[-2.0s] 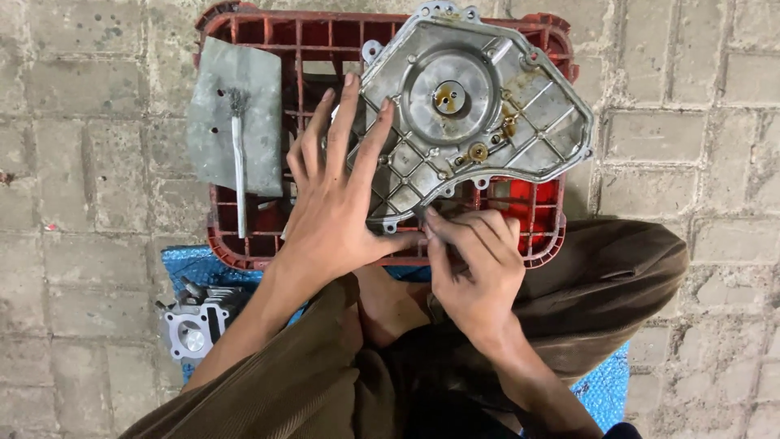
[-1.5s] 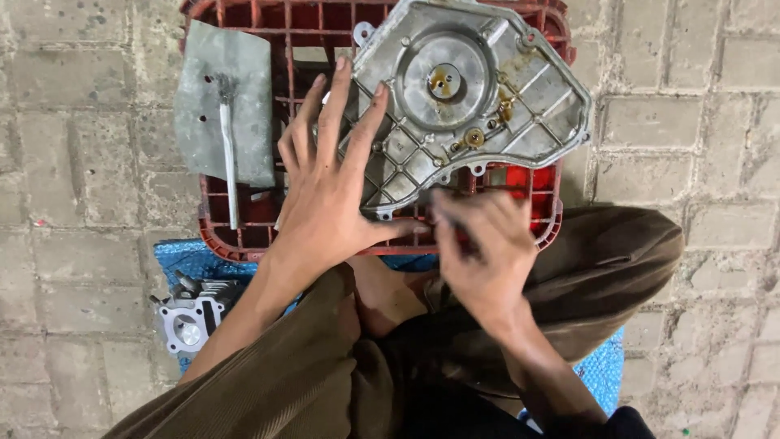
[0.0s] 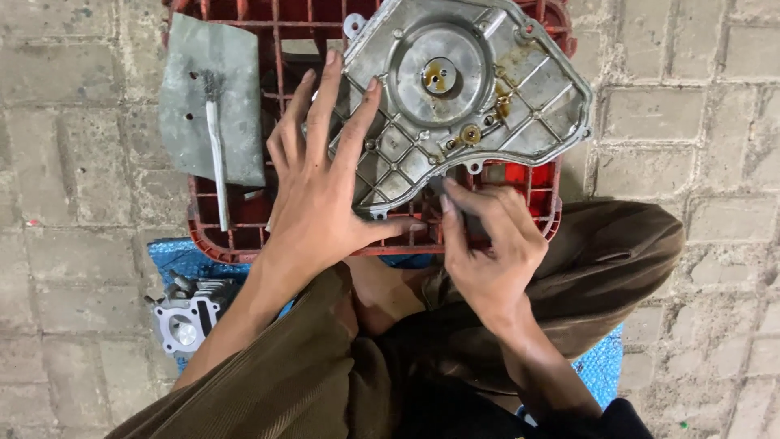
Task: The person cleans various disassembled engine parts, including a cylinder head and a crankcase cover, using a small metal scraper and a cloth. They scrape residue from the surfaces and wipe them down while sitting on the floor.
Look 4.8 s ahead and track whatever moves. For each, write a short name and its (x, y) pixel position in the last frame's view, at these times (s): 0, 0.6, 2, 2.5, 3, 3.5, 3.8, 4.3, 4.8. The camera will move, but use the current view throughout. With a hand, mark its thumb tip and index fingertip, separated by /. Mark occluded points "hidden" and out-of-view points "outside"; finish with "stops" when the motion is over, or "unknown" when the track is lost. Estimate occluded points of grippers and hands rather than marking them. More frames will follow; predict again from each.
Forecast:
small flat metal scraper blade: (458, 207) (460, 196) (441, 215) (438, 208) (444, 200) (470, 199) (468, 194) (462, 203) (467, 201)
left hand: (409, 225)/(380, 88) (425, 231)/(368, 111) (410, 225)/(405, 219) (392, 196)/(392, 188) (403, 181)/(375, 100) stops
right hand: (452, 201)/(456, 184) (479, 194)/(491, 172) (464, 222)/(475, 201) (436, 218)/(442, 206) (440, 212)/(443, 204) (457, 192)/(477, 176) (458, 192)/(473, 187) (455, 193)/(468, 188) (451, 192)/(465, 191)

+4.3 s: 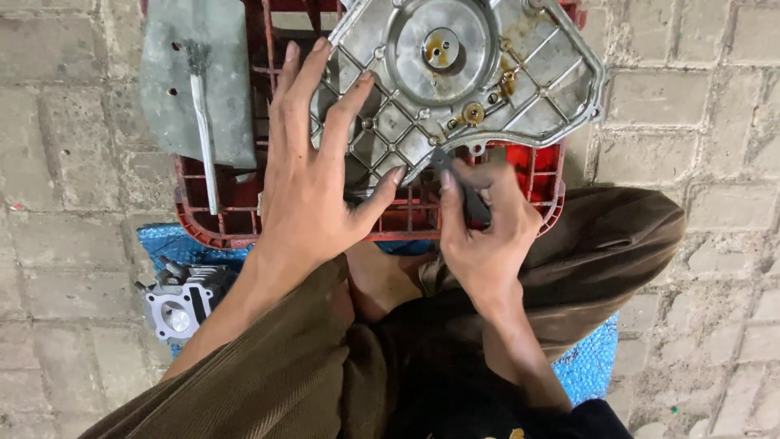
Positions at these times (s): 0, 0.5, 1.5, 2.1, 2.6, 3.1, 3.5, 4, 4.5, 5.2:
silver metal crankcase cover: (442, 72) (443, 74) (442, 76) (440, 78) (440, 78) (436, 73) (452, 76) (445, 49) (434, 53) (433, 60)
small flat metal scraper blade: (462, 188) (467, 186) (438, 205) (446, 208) (444, 196) (471, 186) (583, 124) (569, 106) (513, 164) (510, 161)
left hand: (401, 166)/(370, 79) (402, 164)/(370, 78) (366, 141)/(369, 84) (357, 136)/(367, 85) (352, 135)/(367, 89) (325, 126)/(306, 64) (330, 118)/(325, 53) (367, 156)/(302, 73) (380, 159)/(345, 88) (403, 197)/(320, 63)
right hand: (455, 178)/(469, 172) (451, 177)/(465, 175) (430, 194)/(439, 191) (415, 195)/(422, 193) (420, 192)/(425, 190) (457, 169)/(471, 163) (598, 109)/(607, 116) (544, 100)/(560, 89) (489, 159)/(499, 130) (484, 155)/(495, 144)

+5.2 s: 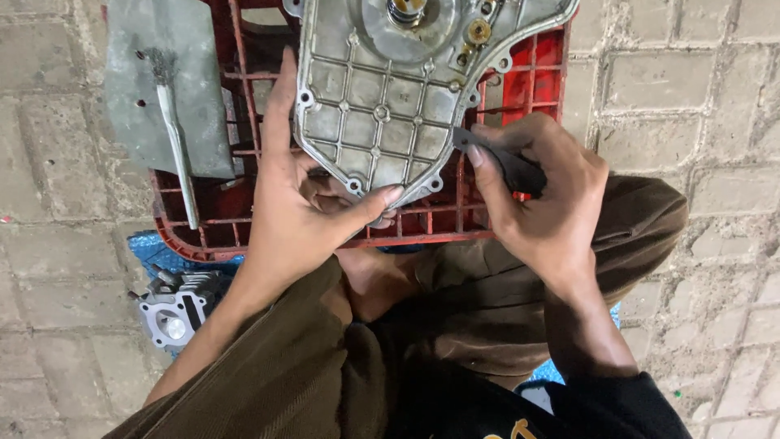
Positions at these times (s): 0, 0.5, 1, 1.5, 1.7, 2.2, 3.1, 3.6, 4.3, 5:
small flat metal scraper blade: (500, 160) (496, 167) (493, 168) (498, 157) (495, 159) (492, 161) (465, 200) (436, 217) (431, 232) (437, 232)
left hand: (389, 200)/(291, 64) (389, 199)/(292, 67) (389, 201)/(291, 64) (389, 200)/(288, 61) (391, 202)/(295, 66) (390, 201)/(293, 66) (360, 169)/(288, 64) (326, 154)/(284, 65) stops
right hand: (472, 154)/(483, 142) (471, 156)/(482, 147) (468, 169)/(478, 158) (467, 153)/(481, 141) (464, 154)/(476, 145) (466, 155)/(474, 142) (444, 185)/(453, 184) (420, 202)/(424, 185) (418, 213)/(425, 198) (425, 211)/(435, 194)

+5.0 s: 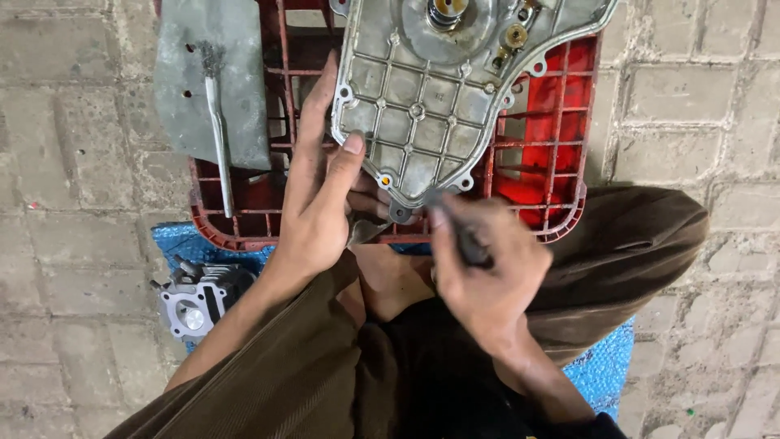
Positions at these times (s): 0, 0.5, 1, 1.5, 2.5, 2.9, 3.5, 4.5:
silver metal crankcase cover: (446, 56) (449, 58) (446, 63) (447, 68) stops
small flat metal scraper blade: (458, 228) (448, 227) (459, 226) (464, 228) (446, 228) (447, 225) (442, 230) (472, 204)
left hand: (357, 147)/(335, 70) (353, 137)/(343, 67) (352, 136)/(358, 120) (364, 146)/(328, 105) (366, 142)/(363, 131) (365, 138)/(364, 120) (361, 141)/(367, 123) (385, 219)/(358, 99)
right hand: (447, 208)/(458, 192) (436, 209)/(446, 192) (445, 215)/(456, 209) (443, 215)/(454, 209) (430, 213)/(441, 206) (434, 212)/(447, 204) (425, 213)/(436, 203) (459, 198)/(474, 190)

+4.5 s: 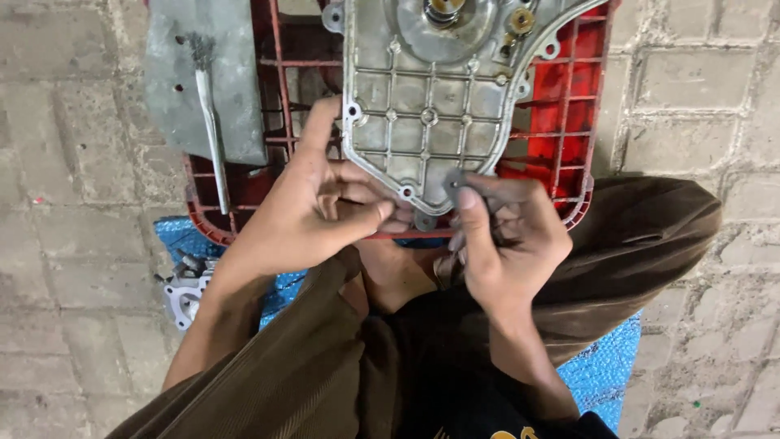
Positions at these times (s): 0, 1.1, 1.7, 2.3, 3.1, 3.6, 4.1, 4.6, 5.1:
silver metal crankcase cover: (448, 57) (445, 57) (445, 67) (435, 66) (434, 67) (435, 68) (439, 59) (438, 64) (437, 68)
small flat metal scraper blade: (473, 199) (467, 198) (412, 229) (405, 229) hidden hidden (526, 148) stops
left hand: (382, 216)/(352, 89) (402, 219)/(352, 97) (383, 166)/(359, 104) (378, 169)/(357, 106) (378, 174)/(356, 109) (378, 173)/(357, 112) (392, 212)/(351, 93) (391, 217)/(357, 90) (384, 209)/(356, 86)
right hand: (459, 193)/(475, 185) (462, 192)/(473, 186) (433, 227)/(421, 230) (421, 230)/(405, 228) (451, 191)/(416, 215) (427, 205)/(411, 212) (531, 150)/(544, 143) (529, 149)/(542, 143) (524, 146)/(536, 140)

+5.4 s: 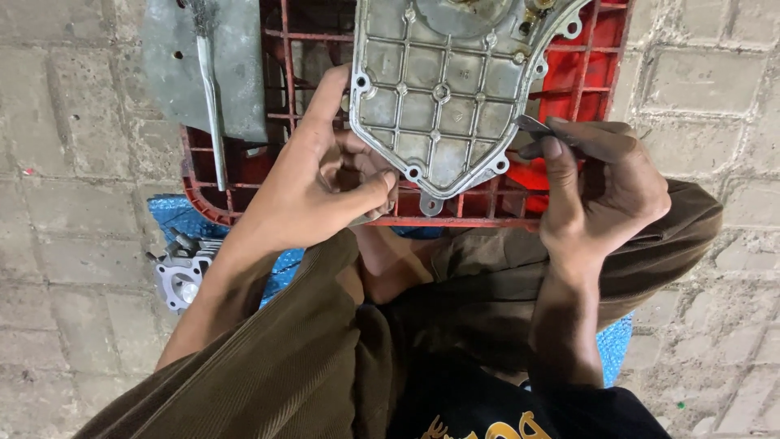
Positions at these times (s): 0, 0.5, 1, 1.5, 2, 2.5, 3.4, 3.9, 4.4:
silver metal crankcase cover: (461, 46) (467, 46) (487, 49) (504, 44) (456, 60) (455, 69) (451, 62) stops
small flat metal scraper blade: (546, 133) (554, 132) (603, 109) (659, 98) (623, 16) outside (628, 161) (610, 174) (595, 187)
left hand: (389, 185)/(375, 61) (387, 192)/(374, 82) (403, 155)/(407, 186) outside (331, 89)/(325, 70) (491, 283)/(518, 237) (478, 157)/(536, 139) (474, 146)/(538, 133) (471, 150)/(529, 126)
right hand: (547, 138)/(564, 128) (555, 136)/(573, 125) (612, 119)/(612, 121) (671, 110)/(679, 109) (622, 20)/(656, 7) (669, 7)/outside (619, 150)/(640, 146) (590, 170)/(608, 171) (572, 184)/(590, 188)

